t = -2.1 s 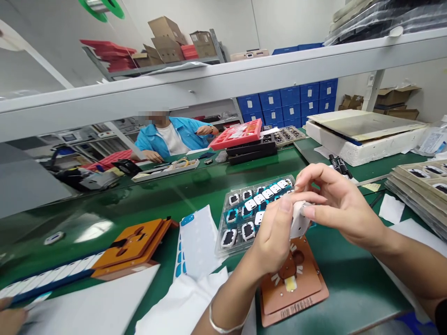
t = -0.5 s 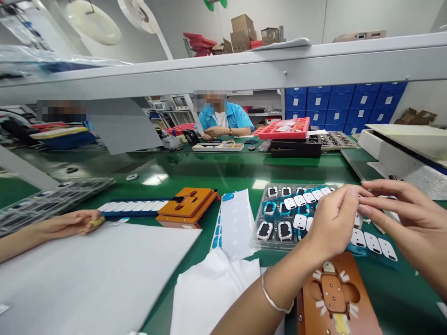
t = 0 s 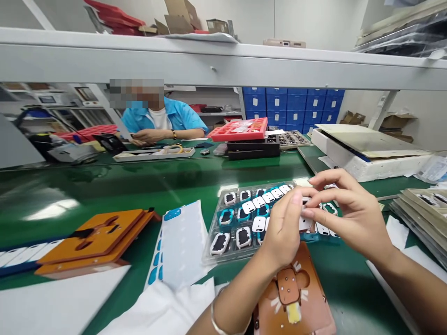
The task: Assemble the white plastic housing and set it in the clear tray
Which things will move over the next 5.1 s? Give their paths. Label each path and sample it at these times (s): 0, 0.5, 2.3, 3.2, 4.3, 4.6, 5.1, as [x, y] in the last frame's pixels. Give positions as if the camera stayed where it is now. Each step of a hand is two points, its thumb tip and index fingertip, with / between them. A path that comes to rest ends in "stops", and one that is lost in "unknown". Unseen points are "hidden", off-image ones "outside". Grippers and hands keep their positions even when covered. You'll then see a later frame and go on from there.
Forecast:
white plastic housing with black insert: [305, 214] [318, 214] [178, 216] [200, 210] [197, 202] [189, 192] [189, 192]
left hand: [300, 191]/[322, 207] [295, 191]/[316, 199] [191, 192]/[195, 194] [212, 204]/[207, 202] [217, 209]/[214, 202] [211, 206]/[206, 198] [250, 216]/[250, 202]
right hand: [305, 205]/[308, 213] [317, 208]/[311, 219] [319, 235]/[316, 249] [313, 244]/[310, 249] [307, 240]/[302, 249] [306, 231]/[298, 236] [319, 195]/[315, 197]

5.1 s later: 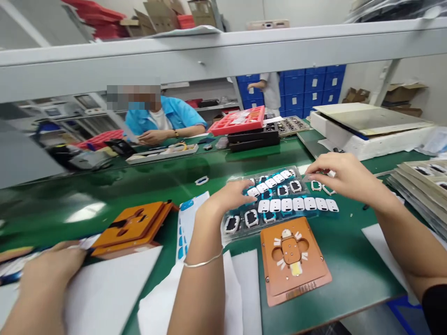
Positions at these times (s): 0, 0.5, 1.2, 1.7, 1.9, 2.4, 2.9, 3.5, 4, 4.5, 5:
blue film strip of white covers: [270, 182] [270, 182] [270, 182] [270, 182] [270, 182] [271, 187] [274, 183] [265, 176] [261, 185] stops
white plastic housing frame: [316, 185] [316, 185] [316, 185] [316, 185] [316, 185] [316, 185] [316, 185] [316, 185] [317, 187] [315, 171] [308, 174]
white sheet with blue stickers: [189, 223] [189, 223] [189, 223] [189, 223] [189, 223] [189, 223] [189, 223] [189, 223] [189, 223] [201, 225] [206, 225]
left hand: [253, 199]/[253, 187] [266, 206]/[265, 193] [259, 197]/[259, 187] [244, 196]/[238, 187] [247, 204]/[242, 191] [252, 203]/[245, 193] [260, 200]/[252, 196] [251, 183]/[244, 180] [220, 183]/[215, 177] [206, 210]/[198, 204] [209, 202]/[198, 191]
right hand: [313, 174]/[309, 177] [335, 170]/[337, 168] unknown

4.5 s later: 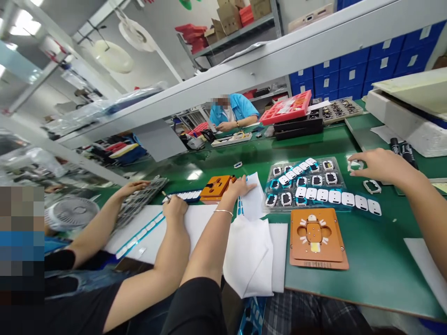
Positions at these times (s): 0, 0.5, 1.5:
white plastic housing frame: [355, 165] [344, 167] [330, 242]
white sheet with blue stickers: [251, 195] [256, 193] [302, 235]
left hand: [254, 185]/[250, 180] [257, 180]/[250, 170] [281, 212]/[264, 199]
right hand: [352, 170]/[351, 161] [339, 176]/[331, 159] [331, 243]/[304, 222]

